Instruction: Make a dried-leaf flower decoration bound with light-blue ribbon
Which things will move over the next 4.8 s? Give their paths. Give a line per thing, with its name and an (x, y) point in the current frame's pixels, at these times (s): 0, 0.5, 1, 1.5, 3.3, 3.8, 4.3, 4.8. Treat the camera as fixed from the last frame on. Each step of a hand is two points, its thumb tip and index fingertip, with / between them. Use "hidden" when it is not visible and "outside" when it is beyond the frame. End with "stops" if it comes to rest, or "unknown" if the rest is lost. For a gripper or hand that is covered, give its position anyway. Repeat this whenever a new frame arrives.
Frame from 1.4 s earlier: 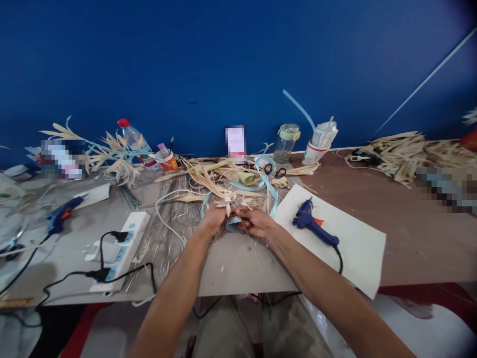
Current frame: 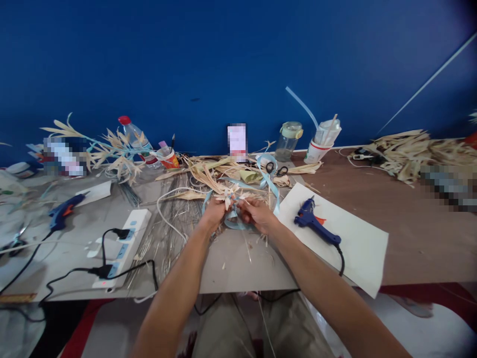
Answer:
dried-leaf flower on a wire stem: (230, 197) (232, 197) (230, 201) (232, 201) (238, 199) (242, 201) (241, 199) (235, 200)
right hand: (237, 201)/(242, 208) (235, 205)/(241, 209) (237, 203)/(240, 206) (238, 208)/(241, 209) (239, 206)/(242, 208) (242, 212)/(244, 209) unknown

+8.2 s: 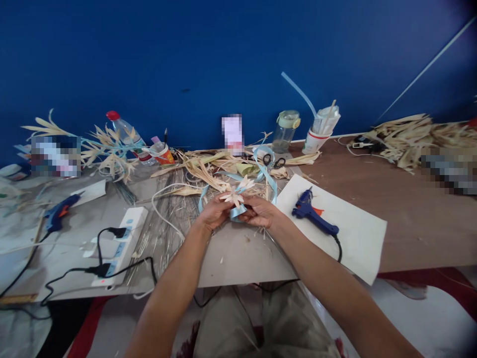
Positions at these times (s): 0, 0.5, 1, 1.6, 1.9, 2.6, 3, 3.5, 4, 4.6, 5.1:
dried-leaf flower on a wire stem: (236, 197) (226, 191) (226, 190) (227, 192) (227, 192) (226, 193) (227, 196) (227, 194) (227, 198) (234, 193) (236, 192)
light-blue ribbon: (238, 211) (231, 215) (232, 217) (232, 218) (232, 219) (233, 218) (236, 216) (233, 213) (237, 212) (242, 217) (241, 217)
left hand: (237, 202)/(237, 199) (228, 193)/(226, 193) (229, 192)/(226, 192) (230, 191)/(227, 193) (232, 192)/(228, 195) (238, 196)/(238, 195) (239, 200)/(235, 196) (237, 198)/(232, 194) (235, 203)/(236, 196) (234, 208)/(235, 201) (233, 203)/(232, 198)
right hand: (236, 198)/(240, 200) (239, 196)/(239, 191) (239, 192)/(242, 199) (239, 198)/(240, 195) (235, 194)/(238, 197) (234, 199)/(238, 198) (235, 204)/(241, 203) (234, 199)/(241, 205) (238, 202)/(240, 205) (241, 208)/(243, 209) (239, 206)/(242, 206)

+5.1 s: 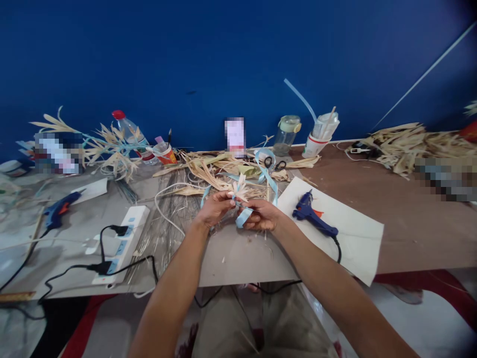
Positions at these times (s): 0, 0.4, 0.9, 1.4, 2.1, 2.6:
dried-leaf flower on a wire stem: (238, 192) (233, 194) (222, 200) (216, 203) stops
light-blue ribbon: (244, 217) (242, 214) (240, 221) (239, 227) (237, 231) (233, 228)
dark blue hot glue gun: (311, 214) (311, 214) (307, 215) (309, 213) (337, 198) (300, 214)
left hand: (236, 203)/(235, 198) (235, 204)/(233, 197) (227, 208)/(223, 201) (217, 212)/(217, 210) (216, 212)/(217, 209) (219, 209)/(218, 205)
right hand: (242, 206)/(245, 207) (241, 197)/(246, 205) (301, 204)/(300, 201) (311, 222)/(319, 211) (337, 201)/(330, 203) (300, 231)/(284, 225)

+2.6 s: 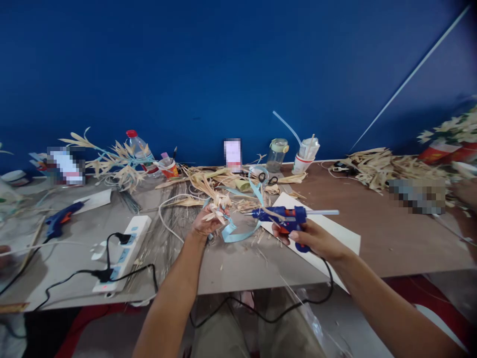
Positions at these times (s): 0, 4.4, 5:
dried-leaf flower on a wire stem: (218, 210) (218, 213) (226, 200)
dark blue hot glue gun: (288, 220) (264, 229) (306, 211)
left hand: (220, 217)/(219, 214) (218, 212)/(217, 217) (227, 209)/(226, 208)
right hand: (289, 234)/(277, 231) (261, 244)/(259, 243) (297, 220)/(294, 219)

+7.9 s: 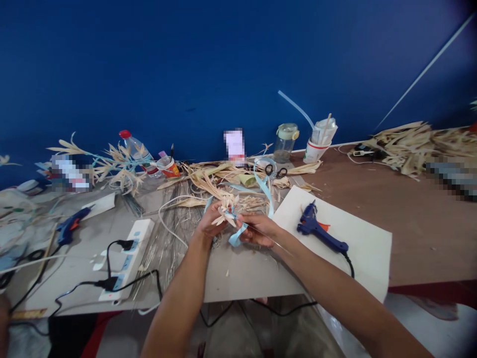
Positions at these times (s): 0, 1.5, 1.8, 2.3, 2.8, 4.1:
light-blue ribbon: (237, 236) (241, 240) (243, 234) (239, 229) stops
left hand: (229, 210)/(227, 208) (228, 213)/(231, 217) (230, 210)/(233, 209) (239, 208)/(236, 202) (240, 206)/(238, 204) (240, 206)/(241, 203)
right hand: (237, 217)/(242, 225) (237, 223)/(242, 231) (243, 216)/(246, 224) (242, 208)/(244, 217) stops

